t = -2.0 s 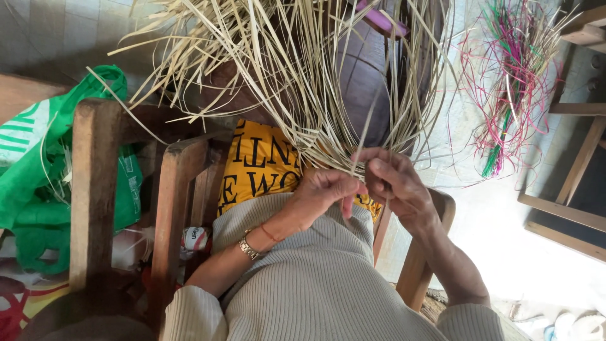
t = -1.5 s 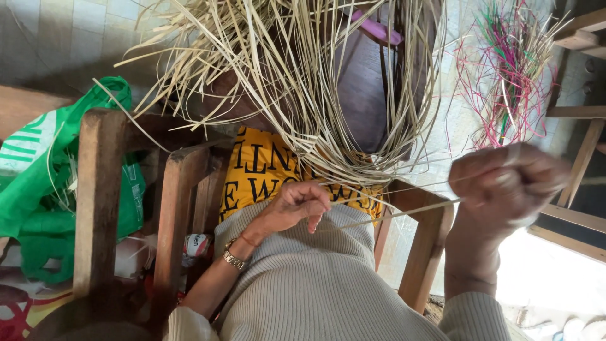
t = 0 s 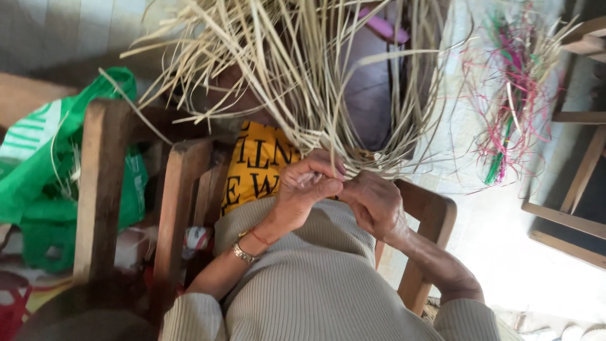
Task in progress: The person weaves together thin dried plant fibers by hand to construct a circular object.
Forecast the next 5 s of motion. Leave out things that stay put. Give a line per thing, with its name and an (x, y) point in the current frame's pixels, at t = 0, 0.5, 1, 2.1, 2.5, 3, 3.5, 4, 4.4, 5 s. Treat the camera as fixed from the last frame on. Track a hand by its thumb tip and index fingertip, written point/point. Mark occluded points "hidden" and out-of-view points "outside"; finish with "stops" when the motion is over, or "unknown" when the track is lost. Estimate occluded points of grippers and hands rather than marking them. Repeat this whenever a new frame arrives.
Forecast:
woven straw piece with long loose fibers: (320, 142) (320, 142) (308, 154) (296, 144) (304, 151) (312, 151) (313, 150) (315, 148) stops
single dried fiber strip: (335, 123) (287, 185) (301, 153) (272, 135) hidden hidden hidden hidden hidden hidden
left hand: (341, 184)/(337, 175) (200, 131)/(138, 110) (301, 157)/(296, 160) (297, 151)/(291, 157) (295, 152)/(299, 152) (304, 151)/(305, 149) (304, 152)/(304, 152) (305, 144)/(306, 146) (304, 144)/(306, 146) (310, 148)/(306, 151)
right hand: (342, 195)/(338, 194) (341, 188)/(336, 193) (320, 140)/(323, 144) (298, 148)/(298, 144) (306, 154)/(306, 155) (315, 158)/(318, 156) (321, 155)/(319, 155) (324, 147)/(320, 148) (315, 155)/(315, 152) (318, 147)/(319, 142)

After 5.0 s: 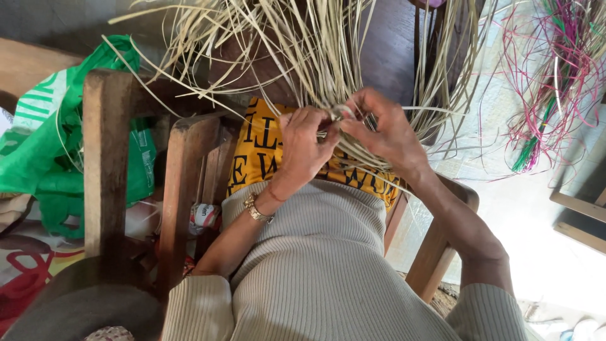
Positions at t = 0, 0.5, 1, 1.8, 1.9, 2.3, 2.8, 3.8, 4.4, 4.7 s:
right hand: (342, 121)/(344, 116) (338, 113)/(335, 107) (334, 114)/(332, 111) (338, 148)/(348, 148) (344, 140)/(350, 140) (345, 126)/(346, 128) (340, 121)/(336, 121) (338, 125)/(340, 123) (349, 126)/(347, 123) (347, 111)/(341, 115)

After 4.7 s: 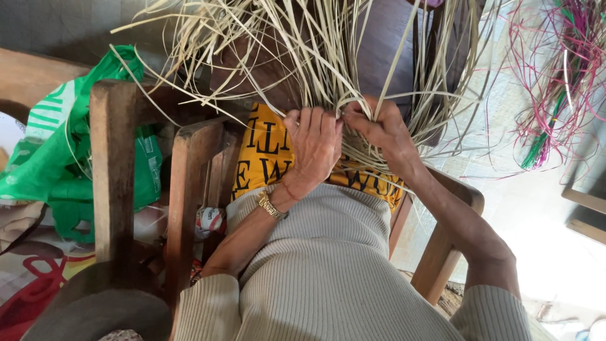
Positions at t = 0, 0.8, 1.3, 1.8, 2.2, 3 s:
woven straw piece with long loose fibers: (343, 116) (339, 116) (341, 116) (347, 118) (344, 119) (351, 128)
right hand: (347, 112)/(341, 117) (347, 114)/(348, 112) (353, 127)/(351, 123) (352, 130)/(352, 128) (351, 129)/(367, 136) (352, 132)/(352, 133)

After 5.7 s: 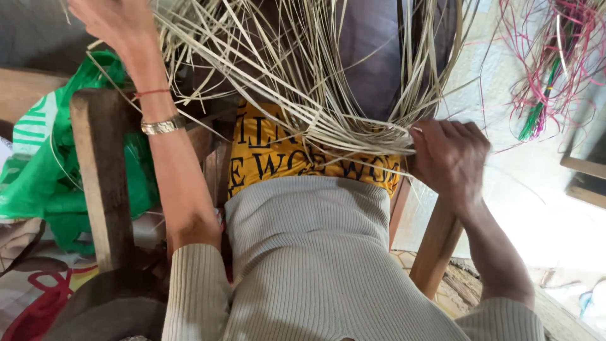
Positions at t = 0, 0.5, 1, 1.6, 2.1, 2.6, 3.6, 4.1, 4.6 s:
single dried fiber strip: hidden hidden (364, 73) (412, 120) (395, 147) (384, 191) (292, 221) (318, 157) (309, 165)
right hand: (409, 126)/(414, 132) (361, 105)/(366, 106) (372, 99)/(372, 98) (419, 128)/(410, 125) (403, 103)/(398, 109) (402, 78)/(403, 93) unknown

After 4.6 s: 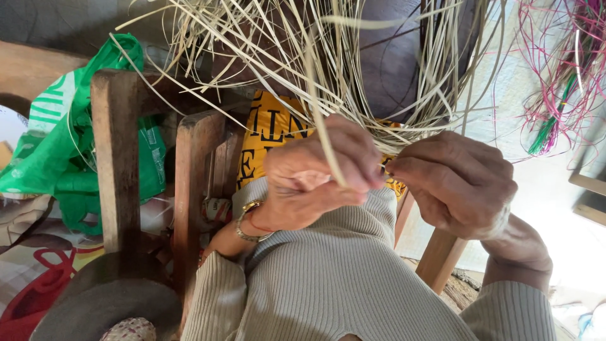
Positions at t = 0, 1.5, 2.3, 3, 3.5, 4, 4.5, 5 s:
woven straw piece with long loose fibers: (346, 114) (329, 116) (327, 117) (334, 117) (337, 114) (331, 113) (332, 117) (343, 114)
single dried fiber strip: (329, 152) (354, 77) (297, 106) hidden hidden hidden hidden hidden
left hand: (362, 197)/(358, 187) (317, 110)/(317, 116) (316, 114)/(322, 113) (319, 115)/(324, 115) (331, 119)/(332, 118) (329, 120)/(328, 117) (326, 113)/(327, 116) (337, 110)/(336, 112)
right hand: (404, 172)/(395, 166) (491, 9)/outside (334, 121)/(332, 123) (342, 130)/(349, 129) (338, 111)/(333, 118) (337, 105)/(328, 96) (337, 127)/(340, 124) (352, 124)/(356, 120)

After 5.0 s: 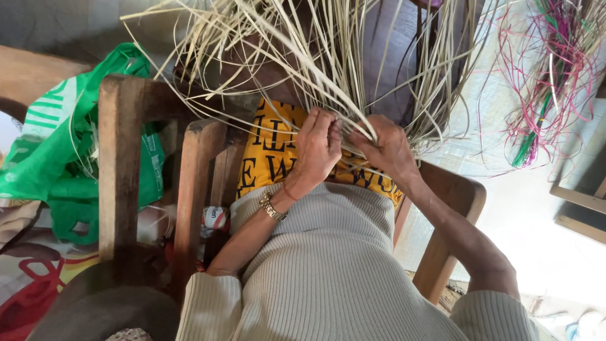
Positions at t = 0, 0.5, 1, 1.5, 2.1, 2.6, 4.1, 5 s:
woven straw piece with long loose fibers: (346, 127) (342, 125) (335, 123) (342, 128) (344, 125) (342, 126) (346, 127) (362, 129)
left hand: (338, 123)/(337, 125) (336, 129)/(334, 128) (333, 126)/(333, 128) (336, 123)/(334, 124) (340, 127)/(339, 127) (342, 132)/(337, 129) (339, 109)/(339, 115) (363, 115)/(345, 117)
right hand: (352, 136)/(356, 133) (346, 122)/(340, 123) (343, 119)/(339, 110) (353, 134)/(361, 133) (354, 124)/(345, 122) (350, 118)/(348, 109) (364, 141)/(358, 130) (373, 140)/(371, 133)

